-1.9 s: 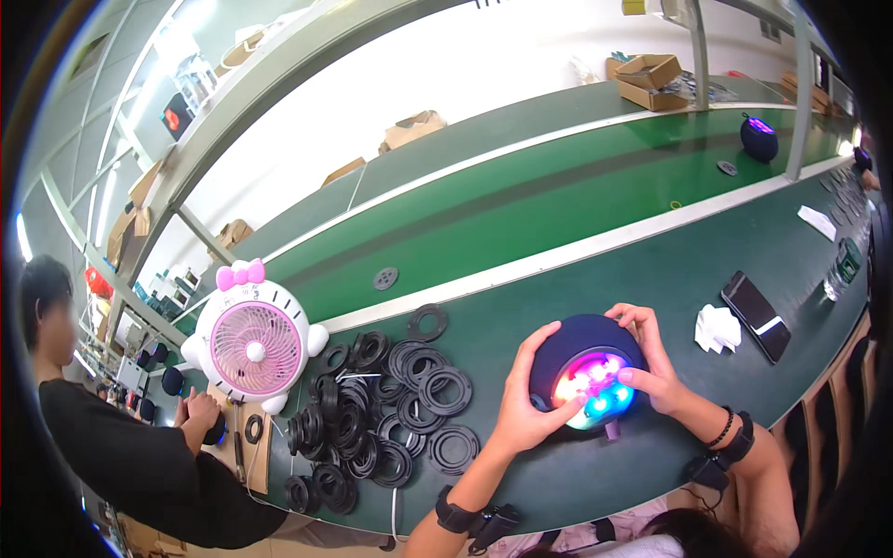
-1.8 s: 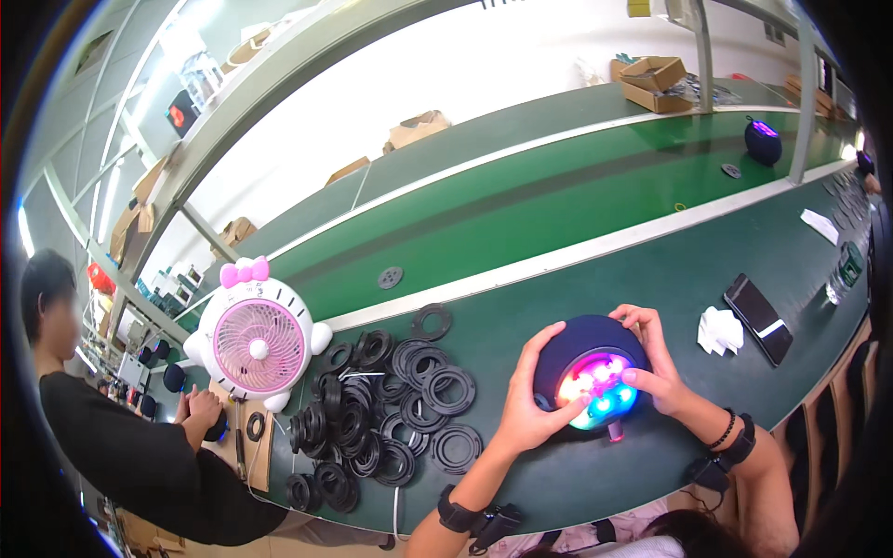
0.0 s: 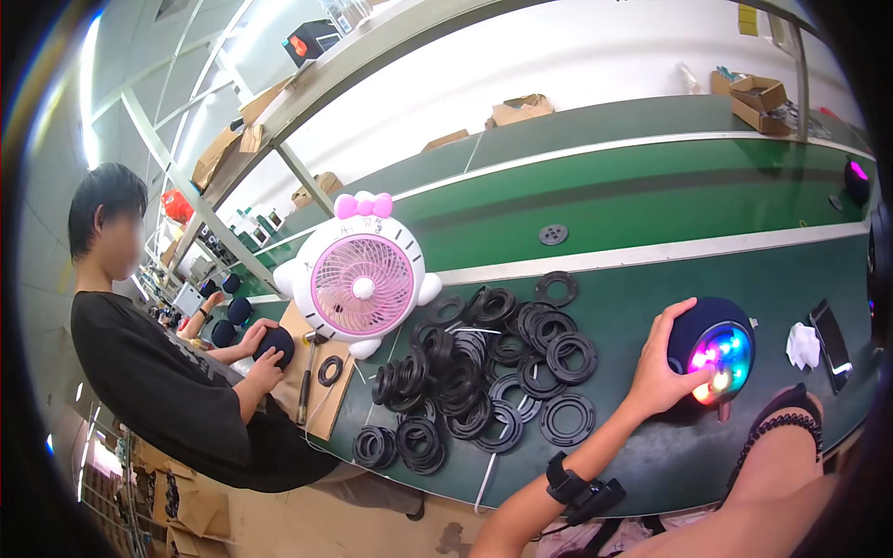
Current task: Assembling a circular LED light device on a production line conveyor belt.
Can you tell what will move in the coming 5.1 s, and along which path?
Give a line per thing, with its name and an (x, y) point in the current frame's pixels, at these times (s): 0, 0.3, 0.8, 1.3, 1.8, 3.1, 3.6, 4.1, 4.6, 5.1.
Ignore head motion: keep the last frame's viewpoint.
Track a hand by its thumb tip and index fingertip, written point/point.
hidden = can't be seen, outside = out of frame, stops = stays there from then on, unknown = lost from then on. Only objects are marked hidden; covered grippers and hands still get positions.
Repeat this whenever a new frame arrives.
navy round LED speaker: (710, 352) (693, 334) (697, 354) (706, 362) (702, 365) (705, 364) (709, 367) (704, 368) (701, 368) (696, 369)
pink USB stick: (724, 410) (721, 408) (717, 405) (713, 423) (706, 420) (703, 419) (704, 426) (703, 433) (710, 432) (699, 433)
left hand: (708, 366)/(693, 298) (695, 355)/(671, 298) (696, 362)/(676, 302) (672, 345)/(682, 305) (739, 499)/(793, 422) unknown
right hand: (792, 433)/(737, 456) (765, 431)/(700, 461) (794, 353)/(791, 346) (716, 370)/(716, 306) (713, 367)/(715, 307) (715, 370)/(719, 308) (716, 375)/(723, 311) (714, 381)/(719, 311) (709, 378)/(711, 315) (729, 383)/(710, 313)

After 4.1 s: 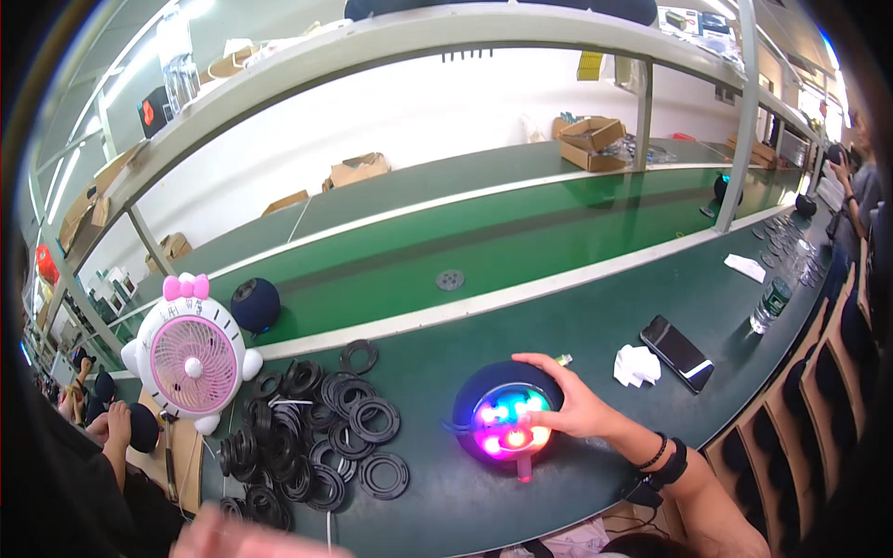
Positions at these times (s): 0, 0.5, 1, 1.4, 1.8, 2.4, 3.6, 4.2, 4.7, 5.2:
navy round LED speaker: (508, 413) (502, 409) (494, 407) (496, 397) (496, 407) (503, 414) (518, 421) (513, 415) (450, 253) (486, 247)
navy round LED speaker: (255, 304) (255, 304) (255, 304) (255, 304) (255, 304) (255, 304) (255, 304) (255, 304) (255, 304) (359, 268)
pink USB stick: (525, 469) (531, 467) (513, 471) (543, 414) (536, 396) (540, 412) (538, 409) (572, 376) (548, 418) (546, 413)
left hand: outside/(175, 515) (506, 435)/(468, 377) (503, 442)/(462, 378) (430, 409)/(437, 383) (489, 439)/(442, 372) (482, 418)/(468, 380) (522, 477)/(475, 394) (505, 473)/(474, 384) (466, 274)/(413, 244) (373, 303)/(365, 258)
right hand: (520, 423)/(516, 359) (515, 421)/(508, 364) (528, 425)/(502, 364) (535, 405)/(530, 358) (517, 396)/(535, 389) (532, 382)/(537, 401) (526, 380)/(542, 403) (565, 344)/(574, 370) (535, 409)/(549, 410) (535, 399)/(544, 406)

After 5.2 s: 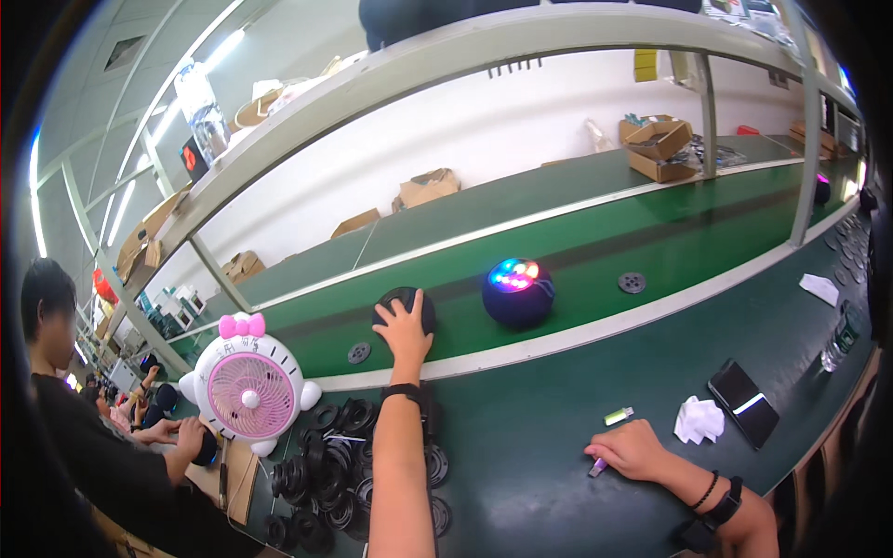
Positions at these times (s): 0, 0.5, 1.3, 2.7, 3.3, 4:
navy round LED speaker: (405, 315) (455, 394) (561, 469) (560, 472) (553, 470) (550, 480)
left hand: (430, 337)/(420, 291) (378, 394)/(440, 374) (496, 470)/(530, 450) (502, 487)/(536, 459) (498, 488)/(533, 457) (477, 467)/(532, 458)
right hand: (588, 452)/(597, 456) (596, 446)/(595, 447) (613, 459)/(621, 469) (611, 469)/(627, 474) (616, 454)/(622, 466) (611, 457)/(621, 474)

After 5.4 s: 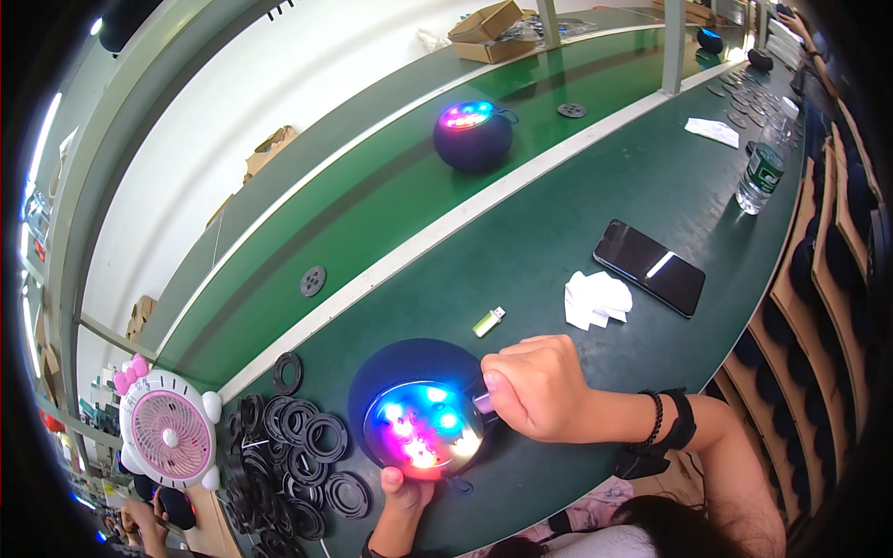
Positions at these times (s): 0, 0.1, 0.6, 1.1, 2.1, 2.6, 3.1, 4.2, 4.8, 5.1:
navy round LED speaker: (421, 407) (425, 408) (425, 415) (410, 401) (433, 417) (435, 421) (468, 425) (434, 431) stops
pink USB stick: (484, 403) (474, 400) (488, 401) (473, 403) (445, 392) (490, 413) (530, 430) (480, 483) stops
left hand: (383, 471)/(402, 405) (364, 459)/(403, 402) (389, 484)/(407, 412) (403, 442)/(374, 385) (451, 484)/(396, 390) (462, 482)/(406, 402) (487, 491)/(420, 401) (427, 438)/(393, 386) stops
right hand: (484, 377)/(496, 387) (479, 372)/(491, 382) (483, 361)/(494, 375) (457, 369)/(473, 382) (485, 399)/(459, 381) (485, 407)/(460, 390) (494, 391)/(467, 360) (484, 459)/(439, 424) stops

